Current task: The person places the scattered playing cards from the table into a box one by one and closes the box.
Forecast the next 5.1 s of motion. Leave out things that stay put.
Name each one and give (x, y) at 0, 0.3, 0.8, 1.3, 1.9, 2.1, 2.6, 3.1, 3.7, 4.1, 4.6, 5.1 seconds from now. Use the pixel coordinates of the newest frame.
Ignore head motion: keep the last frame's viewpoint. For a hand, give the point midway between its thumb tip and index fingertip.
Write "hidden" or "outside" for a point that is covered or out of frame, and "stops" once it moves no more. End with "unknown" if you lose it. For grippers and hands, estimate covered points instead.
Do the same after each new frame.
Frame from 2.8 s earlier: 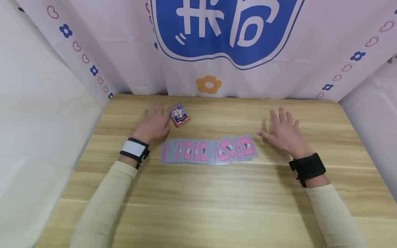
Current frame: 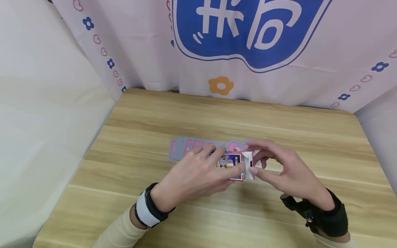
purple and red card box: (229, 167) (229, 163) (226, 161) (222, 157) (221, 159) (220, 159) (219, 150) (218, 152) (217, 153) (216, 153) (217, 157) (217, 158)
pink-backed playing card: (257, 149) (257, 149) (257, 149) (257, 149) (257, 149) (257, 149) (257, 149) (256, 149) (262, 151) (254, 147) (245, 153) (246, 156)
left hand: (231, 171) (230, 170) (230, 159) (227, 157) (229, 160) (228, 159) (223, 150) (222, 154) (220, 154) (220, 155) (222, 158) (222, 160)
right hand: (243, 158) (246, 161) (235, 159) (236, 157) (235, 164) (235, 163) (253, 145) (250, 147) (259, 149) (248, 143) (239, 146) (239, 147)

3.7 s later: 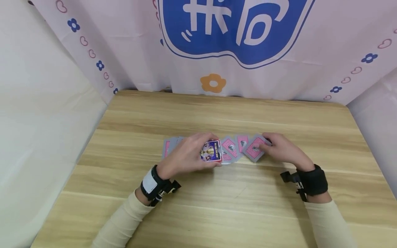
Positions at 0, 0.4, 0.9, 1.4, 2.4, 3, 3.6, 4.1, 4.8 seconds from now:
purple and red card box: (210, 152) (209, 152) (210, 156) (211, 157) (209, 157) (209, 158) (210, 160) (211, 161) (207, 161)
pink-backed playing card: (256, 148) (247, 144) (238, 151) (239, 153) (222, 154) (217, 156) (214, 159) (214, 160) hidden
left hand: (214, 153) (213, 154) (216, 157) (216, 158) (213, 158) (213, 160) (213, 161) (214, 162) (210, 162)
right hand: (253, 146) (241, 140) (232, 144) (232, 145) (224, 148) (219, 154) (216, 156) (218, 155) (235, 136)

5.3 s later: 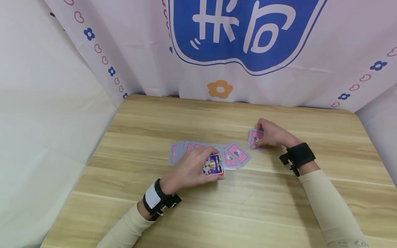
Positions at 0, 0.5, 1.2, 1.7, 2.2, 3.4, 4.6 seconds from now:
pink-backed playing card: (256, 139) (259, 131) (239, 153) (235, 152) (226, 157) (214, 164) hidden
right hand: (249, 138) (252, 130) (232, 148) (228, 148) (220, 153) (218, 163) (230, 146)

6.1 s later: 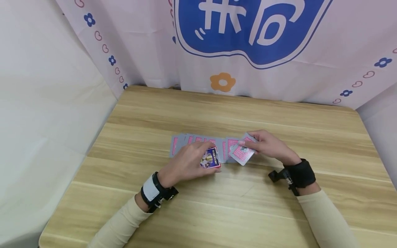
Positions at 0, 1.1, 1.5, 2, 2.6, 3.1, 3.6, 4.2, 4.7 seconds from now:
purple and red card box: (208, 158) (212, 158) (212, 157) (216, 158) (218, 160) (218, 160) (214, 161) stops
pink-backed playing card: (244, 149) (231, 150) (227, 153) (226, 156) (221, 160) (221, 159) hidden hidden hidden
pink-backed playing card: (233, 150) (233, 150) (233, 150) (233, 150) (233, 150) (233, 150) (234, 148) (237, 152) (243, 147)
left hand: (212, 159) (214, 159) (214, 158) (218, 159) (220, 161) (220, 161) (216, 161) stops
right hand: (235, 146) (221, 145) (226, 146) (227, 150) (221, 157) (224, 154) (230, 145) (235, 148) (238, 141)

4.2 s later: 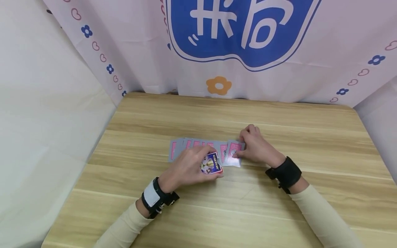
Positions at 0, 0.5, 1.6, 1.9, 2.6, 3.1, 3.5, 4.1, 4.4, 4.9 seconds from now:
pink-backed playing card: (234, 154) (240, 149) (228, 149) (222, 154) (215, 160) (214, 163) hidden hidden hidden hidden
right hand: (232, 150) (235, 144) (224, 149) (222, 151) (222, 158) (220, 162) (222, 152) (224, 151) (227, 150) (228, 147)

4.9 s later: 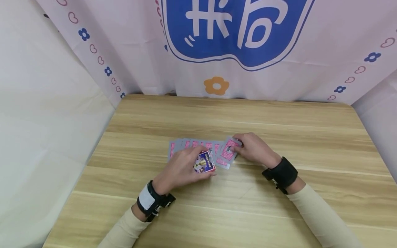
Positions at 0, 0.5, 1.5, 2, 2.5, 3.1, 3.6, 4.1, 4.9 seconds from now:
pink-backed playing card: (230, 149) (229, 144) (225, 147) (215, 152) (211, 157) (210, 159) hidden hidden hidden
pink-backed playing card: (225, 158) (225, 158) (225, 158) (225, 158) (225, 158) (225, 158) (225, 155) (225, 155) (228, 145)
right hand: (226, 146) (226, 138) (222, 144) (221, 146) (214, 154) (211, 158) (222, 150) (223, 157) (229, 138)

